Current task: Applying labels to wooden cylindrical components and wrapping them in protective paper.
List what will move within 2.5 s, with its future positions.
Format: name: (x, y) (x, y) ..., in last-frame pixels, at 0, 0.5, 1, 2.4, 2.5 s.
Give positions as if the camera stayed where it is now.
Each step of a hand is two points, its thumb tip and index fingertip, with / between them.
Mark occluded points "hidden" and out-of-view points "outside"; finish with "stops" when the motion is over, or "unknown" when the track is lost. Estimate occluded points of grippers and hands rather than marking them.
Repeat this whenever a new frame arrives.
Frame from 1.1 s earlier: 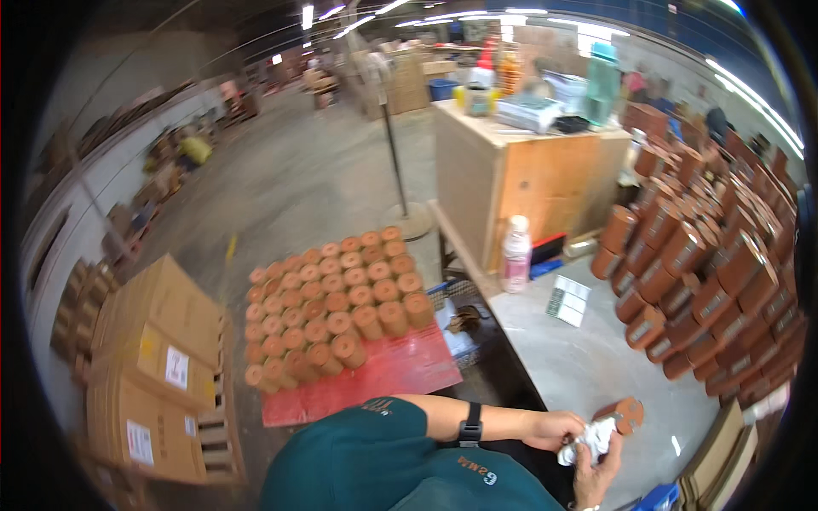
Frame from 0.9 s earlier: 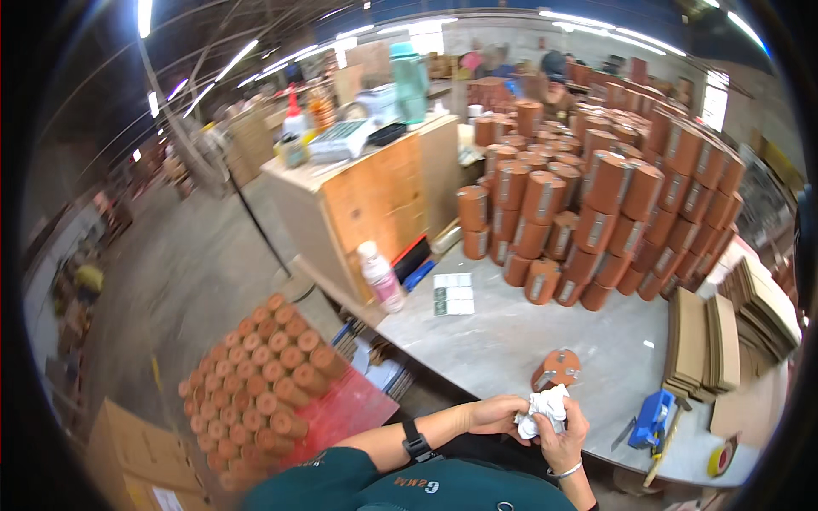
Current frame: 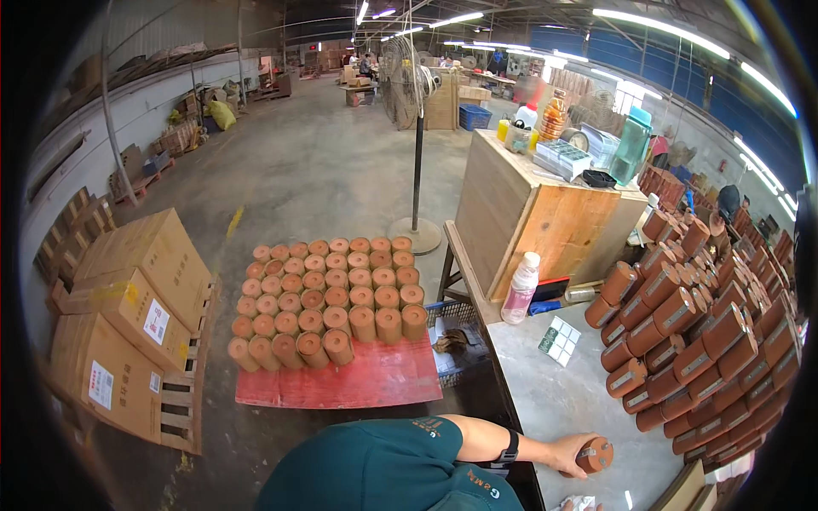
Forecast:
brown wooden cylinder with label strip: (593, 456) (584, 435) (595, 426) (585, 457) (585, 458)
crumpled white cloth: (580, 503) (569, 509) (585, 431) (588, 487) (583, 489)
left hand: (583, 476)/(605, 443) (593, 410)/(602, 425) (586, 400)/(599, 427) (589, 413)/(595, 458) (589, 413)/(595, 458)
right hand: (570, 503)/(587, 504) outside (575, 450)/(588, 435) (594, 489)/(616, 487) (586, 494)/(608, 492)

